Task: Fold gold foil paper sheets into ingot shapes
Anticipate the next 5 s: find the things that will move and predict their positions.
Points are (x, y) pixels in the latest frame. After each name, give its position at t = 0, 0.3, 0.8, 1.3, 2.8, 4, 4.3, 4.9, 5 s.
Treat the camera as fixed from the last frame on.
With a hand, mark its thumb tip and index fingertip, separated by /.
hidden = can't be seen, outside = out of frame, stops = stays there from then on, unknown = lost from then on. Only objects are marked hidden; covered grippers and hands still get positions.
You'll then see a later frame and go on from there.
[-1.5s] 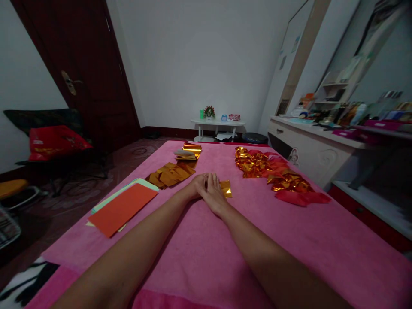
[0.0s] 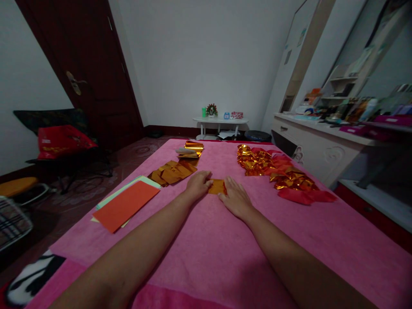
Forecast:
folded gold foil paper sheet: (218, 186) (219, 184) (223, 183) (224, 182) (223, 180) (220, 186) (220, 186) (219, 182) (219, 182)
left hand: (213, 182)/(213, 174) (217, 188)/(213, 170) (215, 173)/(214, 175) (215, 175)/(213, 177) (220, 179)/(219, 176) (219, 175)/(214, 183) (218, 175)/(213, 183) (216, 172)/(209, 182) (216, 172)/(209, 182)
right hand: (221, 193)/(225, 179) (223, 189)/(233, 171) (231, 177)/(230, 178) (235, 175)/(233, 180) (231, 176)/(232, 181) (225, 181)/(226, 185) (225, 181)/(226, 185) (229, 178)/(229, 178) (229, 178)/(229, 177)

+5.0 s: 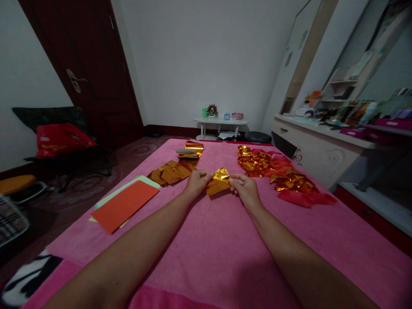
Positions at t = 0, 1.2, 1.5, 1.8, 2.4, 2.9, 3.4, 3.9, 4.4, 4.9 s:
left hand: (216, 173)/(209, 183) (207, 170)/(204, 178) (207, 170)/(203, 179) (207, 171)/(203, 179) (209, 172)/(206, 181) stops
right hand: (230, 179)/(230, 178) (227, 184)/(226, 180) (229, 182)/(229, 177) (226, 186)/(225, 181) (223, 189)/(221, 188) stops

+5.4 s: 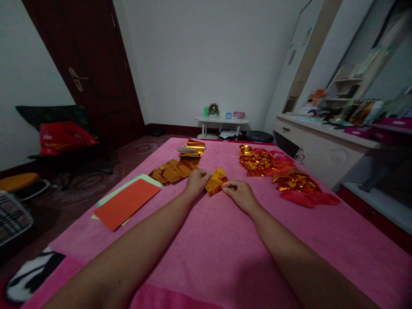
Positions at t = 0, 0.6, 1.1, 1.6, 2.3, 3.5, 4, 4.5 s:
folded gold foil paper sheet: (216, 182) (216, 182) (217, 182) (217, 178) (218, 182) (223, 177) stops
left hand: (213, 173)/(210, 181) (213, 173)/(210, 181) (214, 173)/(210, 181) (211, 170)/(207, 178) (214, 172)/(213, 173) (213, 174)/(213, 169) (220, 180)/(217, 168) (218, 180)/(217, 168)
right hand: (225, 189)/(222, 188) (225, 189)/(221, 189) (225, 189)/(222, 189) (232, 186)/(225, 170) (229, 184)/(221, 181) (234, 180)/(233, 177) (242, 178)/(235, 175) (242, 173)/(239, 167)

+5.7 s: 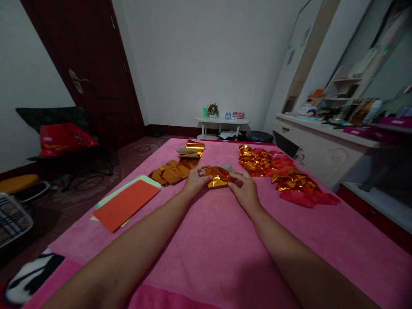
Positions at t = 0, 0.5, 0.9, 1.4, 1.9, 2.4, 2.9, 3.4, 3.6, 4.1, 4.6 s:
folded gold foil paper sheet: (218, 176) (221, 175) (223, 175) (222, 176) (223, 177) (229, 178) (223, 179) (224, 170) (229, 165) (236, 160) (227, 186)
left hand: (214, 177)/(211, 167) (215, 178)/(214, 164) (215, 172)/(216, 167) (214, 169)/(218, 168) (215, 173)/(214, 174) (222, 182)/(217, 161) (217, 176)/(218, 173) (215, 170)/(213, 165) (223, 174)/(218, 159) (236, 192)/(235, 170) unknown
right hand: (230, 182)/(228, 176) (233, 179)/(231, 176) (235, 177)/(235, 176) (235, 178)/(235, 177) (235, 177)/(234, 176) (242, 174)/(242, 172) (233, 178)/(232, 172) (236, 174)/(243, 164) (233, 175)/(233, 167) (241, 173)/(241, 171) (240, 180)/(235, 178)

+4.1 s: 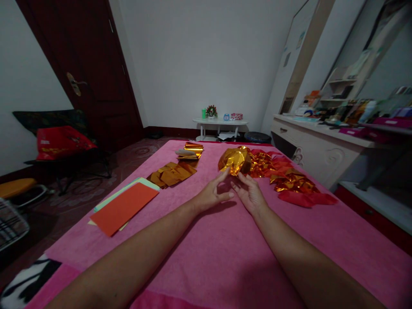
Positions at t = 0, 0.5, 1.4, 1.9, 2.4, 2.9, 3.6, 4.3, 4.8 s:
folded gold foil paper sheet: (234, 161) (226, 188) (222, 180) (221, 183) (221, 181) (223, 185) (222, 192) (221, 188) (222, 174)
right hand: (240, 175)/(239, 172) (239, 182)/(234, 180) (230, 182)/(230, 172) (227, 184)/(226, 174) (230, 178)/(229, 176) (229, 180)/(230, 175) (227, 182)/(225, 183) (231, 180)/(229, 182) (237, 176)/(236, 178)

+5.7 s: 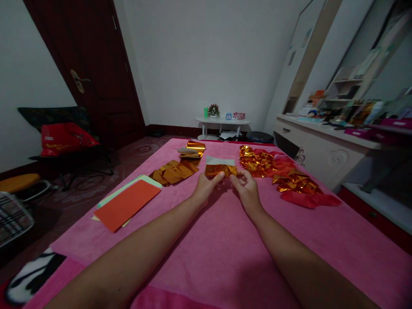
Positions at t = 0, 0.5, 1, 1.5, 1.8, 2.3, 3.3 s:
folded gold foil paper sheet: (221, 169) (228, 169) (225, 178) (219, 207) (229, 189) (232, 185) (221, 181)
left hand: (226, 173)/(225, 174) (222, 171)/(219, 177) (219, 167)/(215, 172) (226, 192)/(220, 190) (222, 180)/(219, 181) (227, 188)/(228, 176) (218, 175)/(217, 172)
right hand: (231, 176)/(234, 176) (231, 177)/(232, 185) (218, 188)/(216, 195) (223, 184)/(227, 190) (241, 174)/(241, 181) (245, 174)/(244, 179) (227, 184)/(232, 171)

